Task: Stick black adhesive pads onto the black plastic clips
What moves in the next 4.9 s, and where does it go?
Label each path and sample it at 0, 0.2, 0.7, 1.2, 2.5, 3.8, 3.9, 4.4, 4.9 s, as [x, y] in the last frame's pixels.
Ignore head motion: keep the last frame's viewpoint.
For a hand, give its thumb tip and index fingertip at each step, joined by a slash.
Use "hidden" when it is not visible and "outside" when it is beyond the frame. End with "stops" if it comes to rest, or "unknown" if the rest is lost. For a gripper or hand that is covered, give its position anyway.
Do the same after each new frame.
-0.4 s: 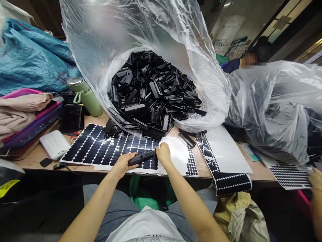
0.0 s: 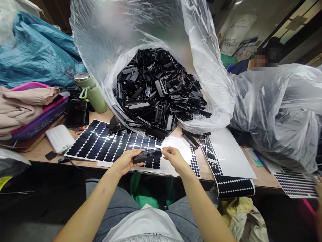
black plastic clip: [147, 156] [151, 157] [154, 158] [155, 157] hidden hidden hidden hidden hidden
black plastic clip: hidden hidden hidden hidden [143, 149] [161, 154] [162, 154] [162, 156] [165, 155]
left hand: [141, 151]/[144, 150] [146, 152]/[149, 150] [149, 152]/[152, 152] [151, 152]/[153, 151] [143, 146]/[140, 143] [159, 153]/[158, 149] [160, 155]/[158, 150] [161, 155]/[160, 151] [163, 154]/[161, 150]
right hand: [162, 149]/[163, 153] [164, 153]/[167, 156] [167, 155]/[170, 158] [169, 155]/[170, 157] [161, 148]/[161, 147] [175, 153]/[177, 155] [175, 153]/[177, 156] [176, 155]/[178, 157] [191, 150]/[191, 149]

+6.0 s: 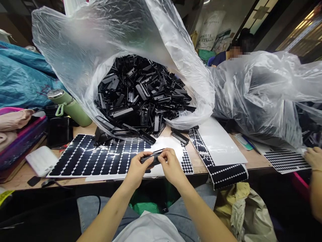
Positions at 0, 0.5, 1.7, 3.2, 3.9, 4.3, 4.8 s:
black plastic clip: [153, 158] [160, 187] hidden hidden hidden hidden hidden
black plastic clip: hidden hidden [134, 147] [149, 163] [155, 161] stops
left hand: [154, 157]/[153, 154] [160, 196]/[164, 184] [127, 145]/[129, 147] [150, 156]/[152, 161] stops
right hand: [161, 156]/[160, 160] [167, 155]/[170, 155] [149, 147]/[148, 148] [155, 162]/[156, 166] [162, 155]/[163, 153] [185, 150]/[185, 151] [163, 156]/[163, 161]

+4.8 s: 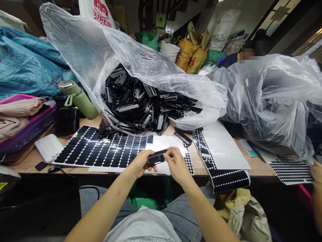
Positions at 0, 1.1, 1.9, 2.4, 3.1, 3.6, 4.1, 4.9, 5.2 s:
black plastic clip: [183, 137] [151, 156] [145, 155] [153, 155] [153, 157] [155, 157] [156, 156] [158, 160] [157, 160]
left hand: [155, 152]/[156, 156] [149, 155]/[148, 150] [142, 156]/[140, 152] [150, 157]/[147, 152] [151, 158]/[149, 153] [153, 158]/[150, 153] [158, 156]/[154, 152] [158, 157]/[154, 154] [154, 156]/[153, 155]
right hand: [166, 154]/[166, 158] [155, 145]/[155, 145] [154, 141]/[155, 144] [165, 153]/[168, 156] [166, 154]/[168, 158] [188, 152]/[187, 153] [166, 152]/[166, 155] [163, 143]/[166, 141] [158, 123]/[167, 117]

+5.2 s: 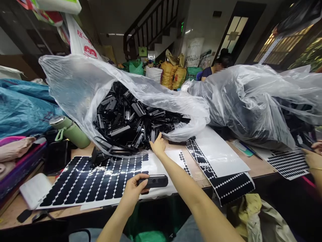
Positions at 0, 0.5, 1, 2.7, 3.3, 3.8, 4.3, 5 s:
pair of black plastic clips: hidden [161, 167] [158, 171] hidden hidden hidden [170, 153] [161, 170]
left hand: [149, 177]/[149, 175] [146, 163]/[149, 161] [154, 170]/[149, 160] unknown

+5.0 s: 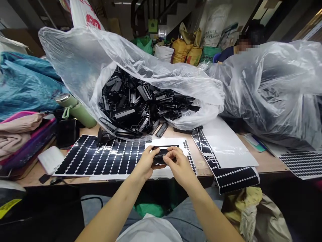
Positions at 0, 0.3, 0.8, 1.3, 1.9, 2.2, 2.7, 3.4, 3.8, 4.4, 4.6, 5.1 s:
pair of black plastic clips: [163, 155] [163, 158] [164, 158] [163, 155] [163, 156] [163, 156] [163, 156] [163, 157] [160, 157] [158, 157] [158, 158] [156, 161]
left hand: [161, 148]/[160, 147] [162, 149]/[160, 149] [164, 150]/[162, 150] [158, 149]/[155, 148] [157, 148]/[156, 148] [159, 149]/[158, 148] [159, 149]/[157, 148] [165, 174]/[159, 156] [162, 166]/[157, 154] [158, 166]/[155, 160] [157, 166]/[155, 160] [156, 170]/[157, 165]
right hand: [166, 156]/[166, 160] [167, 157]/[167, 162] [168, 157]/[168, 161] [185, 145]/[185, 143] [176, 149]/[175, 151] [171, 153]/[170, 156] [171, 153]/[174, 152] [174, 149]/[174, 145] [171, 156]/[173, 149] [186, 143]/[186, 146] [173, 150]/[173, 152] [164, 162]/[164, 165]

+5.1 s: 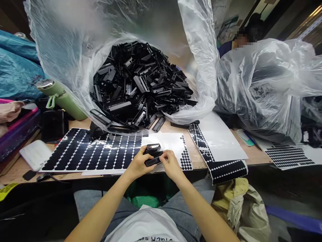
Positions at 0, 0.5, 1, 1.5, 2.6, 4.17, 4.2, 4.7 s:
pair of black plastic clips: [153, 155] [153, 154] [152, 160] [152, 159] [152, 155] [155, 171] [155, 175] hidden
left hand: [153, 164]/[154, 159] [154, 163]/[154, 158] [154, 169]/[154, 162] [154, 168]/[153, 162] [154, 166]/[153, 159] [141, 169]/[145, 162] [141, 174]/[146, 168] unknown
right hand: [161, 156]/[161, 159] [161, 155]/[161, 155] [143, 134]/[146, 132] [147, 133]/[146, 134] [155, 160]/[156, 163] [161, 178]/[166, 166] [161, 184]/[165, 171] [170, 186]/[171, 182]

